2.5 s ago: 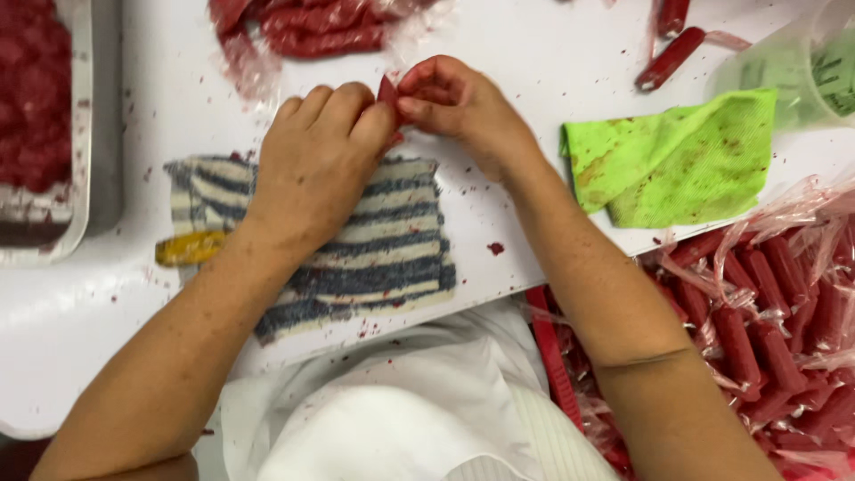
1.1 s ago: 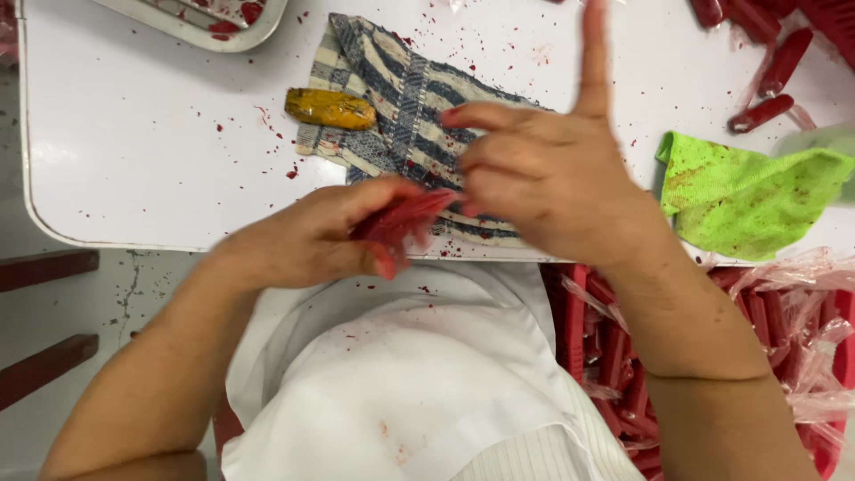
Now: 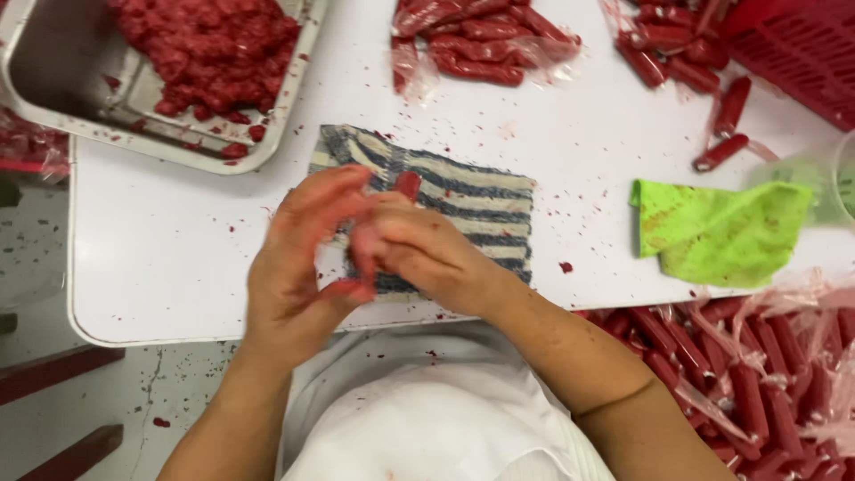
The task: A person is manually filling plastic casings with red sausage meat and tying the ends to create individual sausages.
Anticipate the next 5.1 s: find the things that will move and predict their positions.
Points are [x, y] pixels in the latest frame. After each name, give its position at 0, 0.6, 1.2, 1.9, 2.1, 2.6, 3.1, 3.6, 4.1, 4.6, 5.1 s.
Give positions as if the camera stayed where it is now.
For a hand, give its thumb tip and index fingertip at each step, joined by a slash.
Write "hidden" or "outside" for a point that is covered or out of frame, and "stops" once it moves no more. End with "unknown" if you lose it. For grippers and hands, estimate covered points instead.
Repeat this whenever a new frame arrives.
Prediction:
red sausage in plastic casing: [398, 200] [262, 266] [450, 344] [449, 225] [442, 258] [470, 270] [478, 222] [585, 132] hidden hidden hidden
red sausage in plastic casing: hidden hidden hidden hidden hidden hidden hidden hidden [481, 153] [416, 255] [369, 286]
left hand: [376, 289]/[371, 210] [263, 263]/[333, 213] [415, 298]/[434, 320] [451, 272]/[444, 299] [450, 258]/[432, 273] [472, 284]/[454, 263] [490, 228]/[492, 225] [465, 13]/outside [515, 116]/[513, 149] [453, 272]/[409, 286] [394, 303]/[351, 328]
right hand: [373, 247]/[368, 283] [423, 264]/[440, 266] [500, 342]/[496, 340] [475, 273]/[462, 257] [460, 270]/[460, 283] [485, 285]/[465, 263] [471, 232]/[481, 213] [597, 117]/[594, 105] [590, 98]/[517, 55] [448, 243]/[424, 217] [382, 266]/[408, 283]

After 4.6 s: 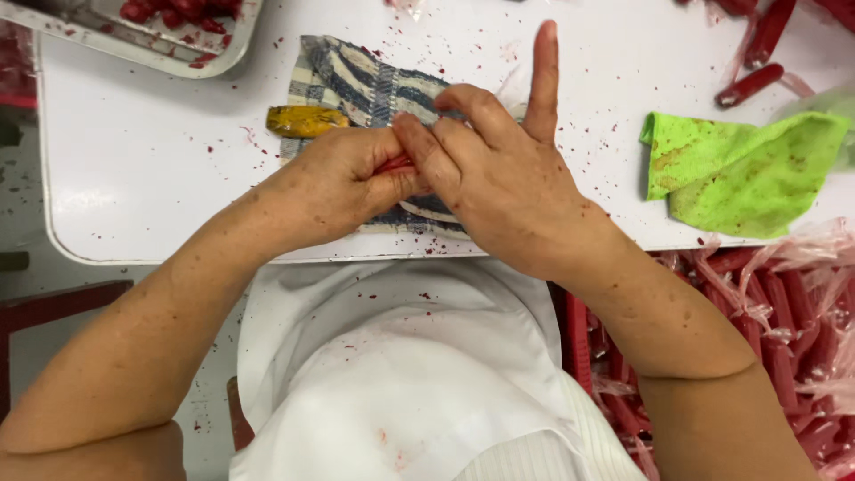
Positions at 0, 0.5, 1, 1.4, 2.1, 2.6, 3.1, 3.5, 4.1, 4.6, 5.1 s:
red sausage in plastic casing: [397, 166] [371, 196] [233, 300] [325, 204] [370, 125] [425, 189] [403, 249] [409, 168] [473, 154] stops
yellow pricking tool: [309, 122] [309, 122] [309, 122] [309, 122] [309, 122] [309, 122] [309, 122] [309, 122] [315, 124] [424, 168] [420, 166]
left hand: [439, 189]/[391, 202] [373, 216]/[326, 240] [203, 318]/[206, 333] [299, 174]/[303, 183] [402, 141]/[397, 169] [380, 264]/[385, 284] [445, 239]/[445, 230] [431, 212]/[424, 234] [333, 141]/[318, 107] [436, 189]/[420, 148] [434, 187]/[419, 148]
right hand: [431, 151]/[405, 118] [361, 178]/[389, 198] outside [257, 105]/[225, 115] [446, 173]/[431, 193] [392, 258]/[391, 255] [474, 223]/[475, 218] [457, 199]/[444, 200] [515, 148]/[517, 139] stops

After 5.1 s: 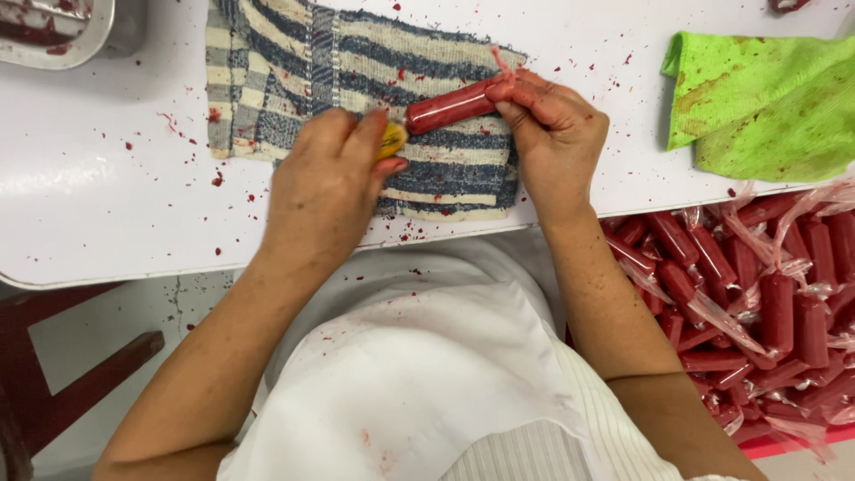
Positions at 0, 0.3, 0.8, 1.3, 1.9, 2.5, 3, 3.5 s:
red sausage in plastic casing: [454, 107] [461, 103] [432, 112] [441, 109] [585, 18] outside stops
yellow pricking tool: [386, 139] [389, 121] [307, 77] [307, 77] [307, 77] [307, 77] [307, 77] hidden
red sausage in loose plastic casing: hidden hidden hidden hidden hidden hidden [393, 128] [379, 139]
left hand: [402, 166]/[377, 120] [400, 146]/[384, 101] [464, 205]/[442, 104] [460, 179]/[444, 128] [467, 144]/[479, 144] outside [392, 81]/[442, 61] [356, 34]/[399, 88]
right hand: [501, 103]/[500, 96] [503, 100]/[501, 92] [438, 156]/[426, 140] [453, 118]/[453, 99] [450, 155]/[429, 146] [555, 35]/[539, 6] outside/[467, 31] [404, 140]/[408, 169]

